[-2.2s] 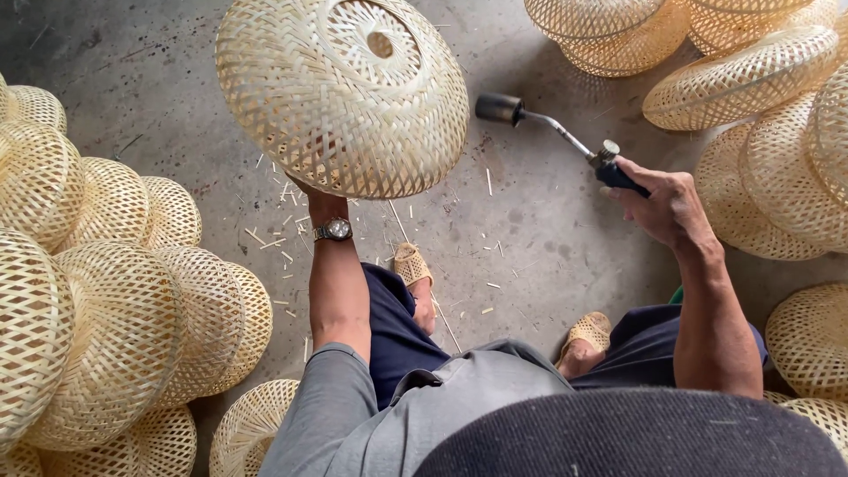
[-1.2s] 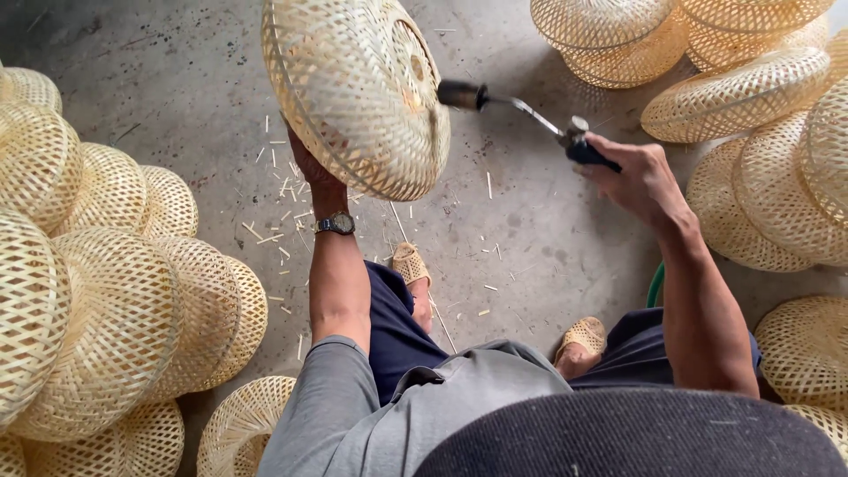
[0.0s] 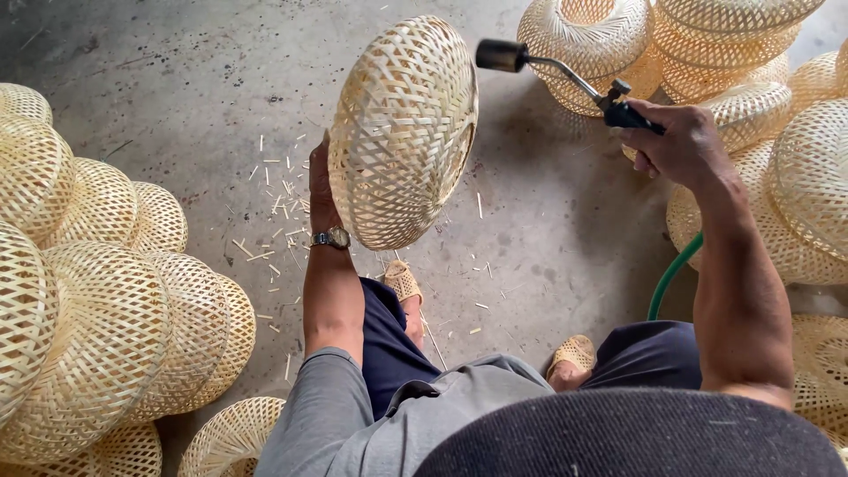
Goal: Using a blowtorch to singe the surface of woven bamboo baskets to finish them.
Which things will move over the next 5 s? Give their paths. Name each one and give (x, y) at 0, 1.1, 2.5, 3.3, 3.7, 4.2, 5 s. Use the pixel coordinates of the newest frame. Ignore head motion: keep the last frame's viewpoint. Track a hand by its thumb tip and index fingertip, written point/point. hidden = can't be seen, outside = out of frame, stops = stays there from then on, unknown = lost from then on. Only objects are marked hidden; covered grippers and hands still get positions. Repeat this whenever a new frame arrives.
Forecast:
gas blowtorch with black handle: (587, 89) (538, 149) (574, 197) (586, 116) (572, 209) (606, 129) (580, 204)
round woven bamboo basket: (403, 133) (362, 118) (391, 118) (419, 151) (392, 125) (423, 164) (265, 217)
left hand: (323, 136)/(348, 134) (298, 135)/(317, 113) (332, 125)/(356, 121) (358, 133)/(374, 137) (321, 137)/(343, 126) (390, 140)/(400, 135) (363, 232)/(322, 193)
right hand: (624, 137)/(625, 102) (588, 197)/(579, 157) (627, 231)/(614, 200) (645, 162)/(637, 130) (629, 238)/(613, 208) (647, 178)/(641, 149) (621, 242)/(616, 219)

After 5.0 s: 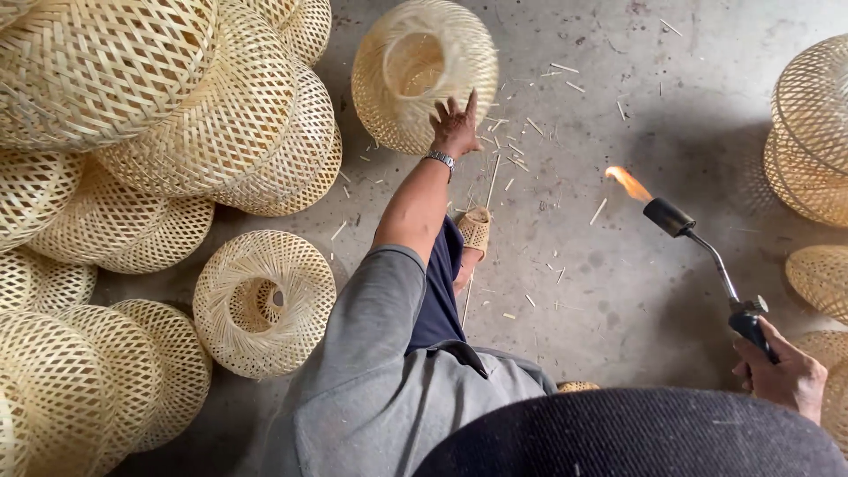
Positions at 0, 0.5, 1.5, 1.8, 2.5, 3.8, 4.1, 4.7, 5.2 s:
gas blowtorch with black handle: (726, 281) (779, 258) outside outside (791, 201) (704, 140) (696, 160) (714, 206) (732, 229)
round woven bamboo basket: (424, 77) (479, 58) stops
round woven bamboo basket: hidden hidden outside outside outside (800, 304) (694, 251) (637, 227) (637, 227)
left hand: (483, 152)/(476, 88) (527, 176)/(530, 143) (586, 295)/(606, 284) (692, 307)/(708, 294) (737, 273)/(747, 262) (681, 232)/(684, 216) (680, 242)/(681, 228) (689, 284)/(691, 281) (711, 286)/(681, 303)
right hand: (737, 344)/(750, 321) (767, 326)/(784, 306) (819, 319)/outside (812, 313)/(840, 319) (794, 384)/outside (719, 328)/(810, 306) (633, 279)/(678, 251) (687, 285)/(710, 249) (701, 301)/(713, 274)

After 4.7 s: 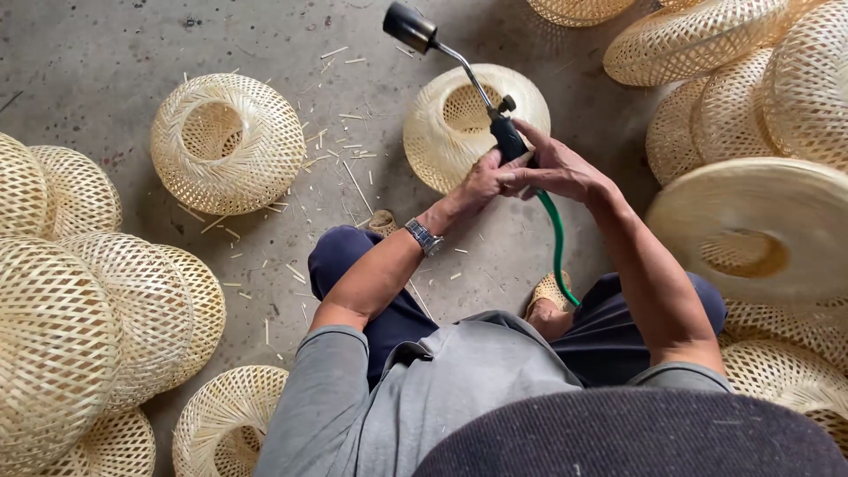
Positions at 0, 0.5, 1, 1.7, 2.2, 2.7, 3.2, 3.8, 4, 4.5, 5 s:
gas blowtorch with black handle: (482, 95) (504, 103) (509, 101) (568, 149) (582, 133) (591, 104) (573, 79) (549, 67) (532, 64) (498, 64) (500, 61)
left hand: (524, 160)/(527, 154) (532, 153)/(530, 179) (525, 155)/(522, 161) (452, 87)/(454, 78) (419, 84)/(420, 73) (406, 83)/(407, 71) (399, 83)/(398, 71) (391, 86)/(387, 72) (390, 87)/(385, 73) (388, 84)/(384, 70) (387, 82)/(379, 68)
right hand: (507, 175)/(507, 128) (527, 176)/(523, 145) (527, 169)/(529, 144) (595, 185)/(599, 163) (602, 172)/(606, 157) (607, 137)/(613, 132) (584, 106)/(595, 106) (555, 89)/(567, 87) (547, 87)/(559, 84) (503, 85)/(515, 78) (501, 82)/(509, 73)

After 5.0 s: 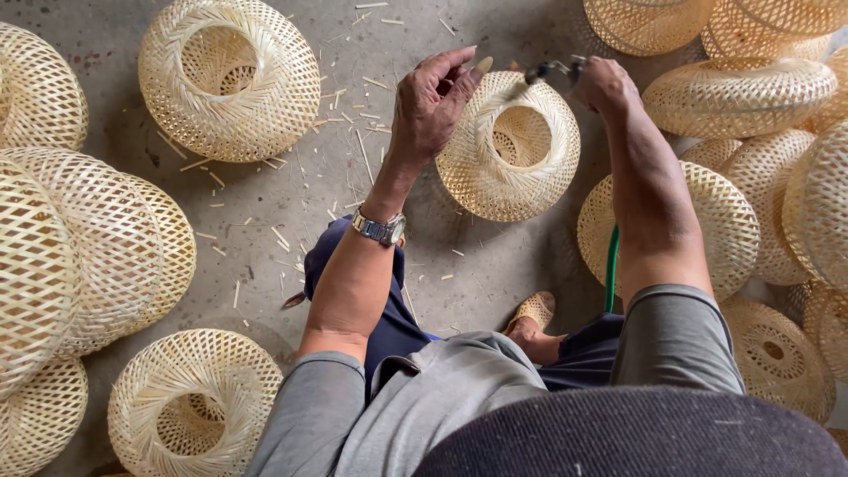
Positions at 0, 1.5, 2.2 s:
gas blowtorch with black handle: (563, 69) (521, 52) (514, 113)
left hand: (480, 70)/(470, 48) (488, 74)/(481, 53) (489, 92)/(478, 71)
right hand: (557, 91)/(566, 84) (544, 66)/(549, 64) (541, 141)/(544, 137)

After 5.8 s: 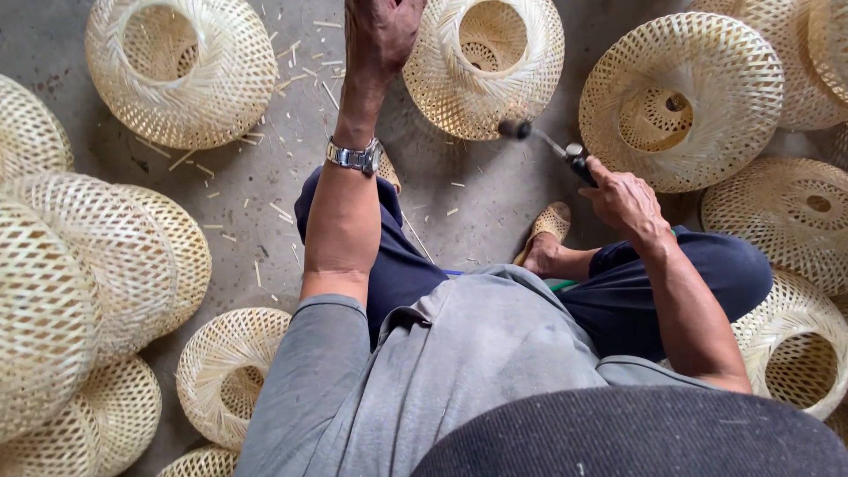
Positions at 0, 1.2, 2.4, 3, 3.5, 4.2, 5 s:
gas blowtorch with black handle: (556, 147) (628, 101) (644, 76) (652, 58) (670, 74) (673, 58) (639, 100)
round woven bamboo basket: (482, 60) (484, 57) (453, 59) (476, 79) (478, 72) (459, 50) (463, 122)
right hand: (583, 191)/(592, 165) (634, 146)/(646, 134) (655, 124)/(655, 114) (664, 107)/(668, 92) (682, 125)/(689, 102) (692, 113)/(693, 90) (651, 135)/(662, 132)

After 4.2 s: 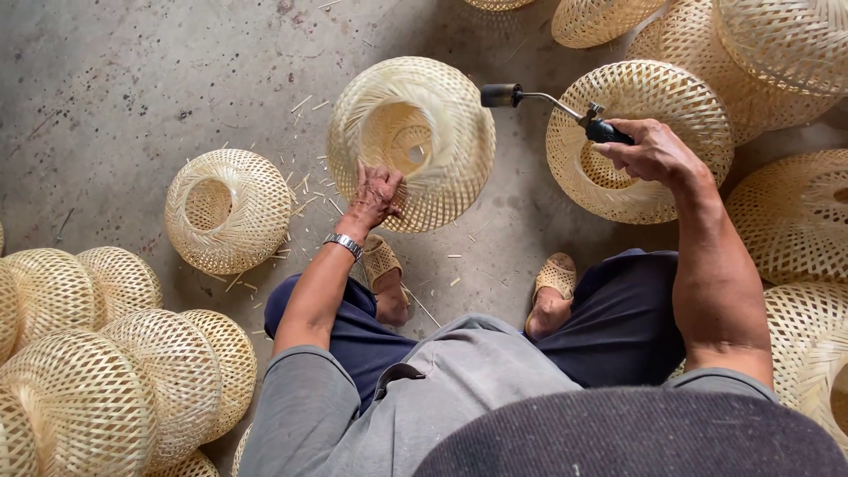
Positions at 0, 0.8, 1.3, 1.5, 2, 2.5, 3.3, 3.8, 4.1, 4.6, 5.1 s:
gas blowtorch with black handle: (566, 109) (569, 145) (560, 148) (541, 150) (528, 136) (541, 131) (541, 128) (529, 150) (503, 191) (496, 197) (471, 167)
round woven bamboo basket: (411, 143) (446, 194) (443, 207) (447, 211) (453, 204) (450, 199) (466, 201) (470, 193) (470, 186) (467, 184) (417, 165)
left hand: (401, 212)/(401, 176) (455, 235)/(458, 217) (434, 225)/(433, 216) (468, 248)/(456, 217) (444, 240)/(443, 241) (443, 237)/(439, 235) (450, 242)/(447, 239) (461, 236)/(468, 224) (459, 237)/(464, 213) (470, 236)/(471, 205) (469, 204)/(468, 192)
right hand: (599, 149)/(600, 128) (589, 172)/(604, 166) (582, 177)/(592, 167) (574, 176)/(580, 166) (552, 167)/(560, 148) (564, 161)/(573, 145) (566, 163)/(570, 144) (559, 183)/(562, 166) (535, 217)/(537, 204) (505, 242)/(511, 224) (504, 209)/(501, 175)

